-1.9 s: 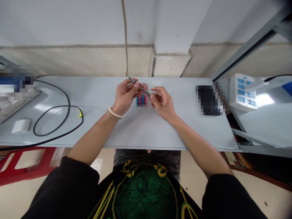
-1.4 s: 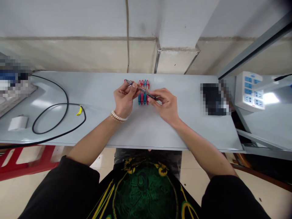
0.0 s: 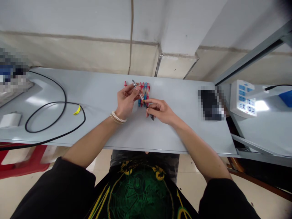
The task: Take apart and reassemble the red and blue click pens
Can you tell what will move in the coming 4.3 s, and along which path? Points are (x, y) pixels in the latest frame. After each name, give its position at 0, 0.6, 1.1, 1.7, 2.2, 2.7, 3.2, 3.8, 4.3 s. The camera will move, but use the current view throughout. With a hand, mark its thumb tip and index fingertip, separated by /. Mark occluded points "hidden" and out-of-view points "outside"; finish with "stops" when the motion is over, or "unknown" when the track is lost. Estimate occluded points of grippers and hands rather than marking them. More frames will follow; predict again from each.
black click pen: (142, 97) (139, 91) (140, 93) (140, 91) (144, 93) (143, 91) (142, 92) (142, 92) (141, 96)
left hand: (141, 85)/(139, 85) (134, 83)/(134, 85) (137, 81)/(132, 87) (139, 83)/(129, 85) (145, 89)/(137, 89) (139, 86)/(133, 86) (140, 86)/(133, 87) (140, 86)/(134, 87) (133, 78)/(139, 89)
right hand: (145, 111)/(142, 104) (146, 104)/(148, 105) (143, 107)/(147, 108) (152, 103)/(150, 100) (151, 97)/(150, 100) (150, 100)/(151, 99) (150, 101)/(151, 101) (150, 101)/(151, 103) (147, 104)/(149, 108)

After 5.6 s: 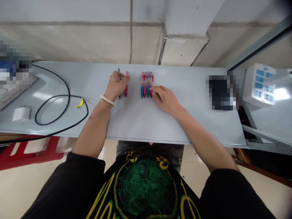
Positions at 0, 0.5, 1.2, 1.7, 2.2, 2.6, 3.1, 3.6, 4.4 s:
red click pen: (151, 85) (152, 84) (165, 83) (141, 81) (141, 81) (141, 81) (143, 82) (141, 85) (151, 90)
left hand: (130, 75)/(124, 78) (125, 70)/(120, 78) (122, 69)/(119, 72) (144, 74)/(141, 79) (140, 72)/(138, 78) (139, 70)/(139, 78) (139, 71)/(139, 78) (138, 69)/(140, 76) (132, 68)/(137, 74)
right hand: (154, 93)/(149, 92) (152, 93)/(149, 93) (161, 92)/(160, 91) (149, 91)/(149, 93) (151, 89)/(149, 89) (153, 87)/(152, 89) (150, 91)/(151, 84) (146, 102)/(144, 95) (147, 95)/(149, 95)

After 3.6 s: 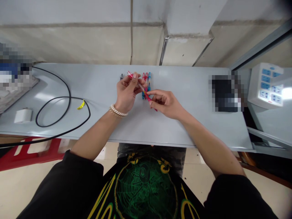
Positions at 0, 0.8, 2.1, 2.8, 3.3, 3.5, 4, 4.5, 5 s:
red click pen: (141, 88) (153, 92) (147, 86) (145, 85) stops
left hand: (138, 71)/(140, 77) (132, 69)/(138, 76) (150, 86)/(146, 77) (149, 82)/(144, 78) (148, 81)/(144, 80) (146, 78)/(142, 78) (147, 79)/(143, 78) stops
right hand: (147, 104)/(145, 97) (148, 98)/(150, 97) (152, 93)/(154, 95) (155, 89)/(154, 90) (156, 88)/(156, 89) (153, 93)/(154, 92) (154, 92)/(155, 91) (155, 90)/(156, 93) (156, 89)/(155, 94)

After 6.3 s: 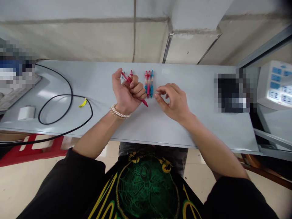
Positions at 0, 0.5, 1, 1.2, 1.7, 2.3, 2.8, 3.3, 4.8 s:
red click pen: (134, 89) (125, 83) (112, 83) (121, 86) (125, 84) (124, 84) stops
blue click pen: (152, 84) (152, 84) (152, 84) (152, 84) (157, 84) (147, 83) (150, 82) (147, 81) (150, 95)
left hand: (120, 64)/(128, 86) (108, 59)/(120, 71) (120, 65)/(113, 70) (120, 66)/(113, 75) (132, 91)/(125, 85) (139, 78)/(136, 78) (148, 75)/(143, 79) (143, 74)/(140, 78) (133, 71)/(137, 75)
right hand: (155, 95)/(156, 94) (155, 96)/(155, 95) (152, 95)/(150, 91) (152, 94)/(149, 90) (157, 92)/(155, 92) (153, 91)/(152, 95) (159, 88)/(151, 91) (158, 88)/(154, 85) (152, 107)/(149, 100)

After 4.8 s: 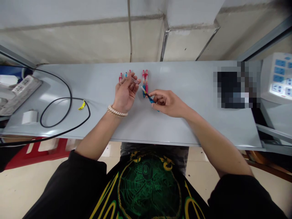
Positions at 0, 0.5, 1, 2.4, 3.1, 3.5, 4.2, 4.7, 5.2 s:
blue click pen: (147, 95) (149, 91) (143, 89) (144, 84) (142, 85) (142, 85) (140, 85) (113, 86) (120, 87)
left hand: (130, 71)/(134, 75) (135, 76)/(131, 76) (133, 75)/(131, 77) (137, 77)/(132, 76) (137, 75)/(130, 75) (137, 76)/(131, 76) (139, 74)/(131, 72) (116, 78)/(112, 78) (120, 77)/(117, 81)
right hand: (150, 107)/(147, 100) (149, 102)/(150, 97) (147, 106)/(149, 101) (151, 93)/(154, 89) (151, 94)/(153, 91) (150, 92)/(154, 96) (148, 93)/(152, 107) (146, 99)/(146, 100) (147, 96)/(145, 92)

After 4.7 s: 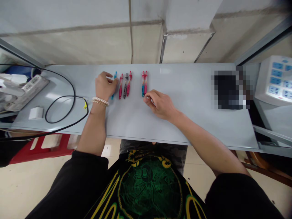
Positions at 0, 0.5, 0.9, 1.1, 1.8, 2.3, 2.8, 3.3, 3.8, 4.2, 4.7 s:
blue click pen: (114, 85) (120, 87) (122, 79) (122, 79) (122, 79) (122, 79) (122, 79) (122, 79) (122, 79) (122, 79) hidden
red click pen: (146, 84) (146, 84) (148, 84) (148, 83) (142, 82) (141, 84) (139, 84) (139, 84) (141, 86) stops
left hand: (118, 78)/(113, 78) (121, 78)/(118, 82) (121, 77)/(118, 81) (121, 76)/(118, 81) (139, 79)/(138, 76) (137, 76)/(139, 80) (138, 76)/(140, 80) (136, 75)/(138, 80) (137, 75)/(139, 81) (134, 73)/(135, 79) (131, 71)/(134, 77)
right hand: (144, 98)/(145, 100) (146, 96)/(144, 92) (150, 94)/(149, 91) (153, 93)/(151, 91) (151, 87)/(156, 90) (149, 91)/(144, 91) (150, 90)/(145, 93) (149, 90)/(146, 89) (147, 93)/(147, 86) (151, 92)/(149, 93) (152, 99)/(146, 93)

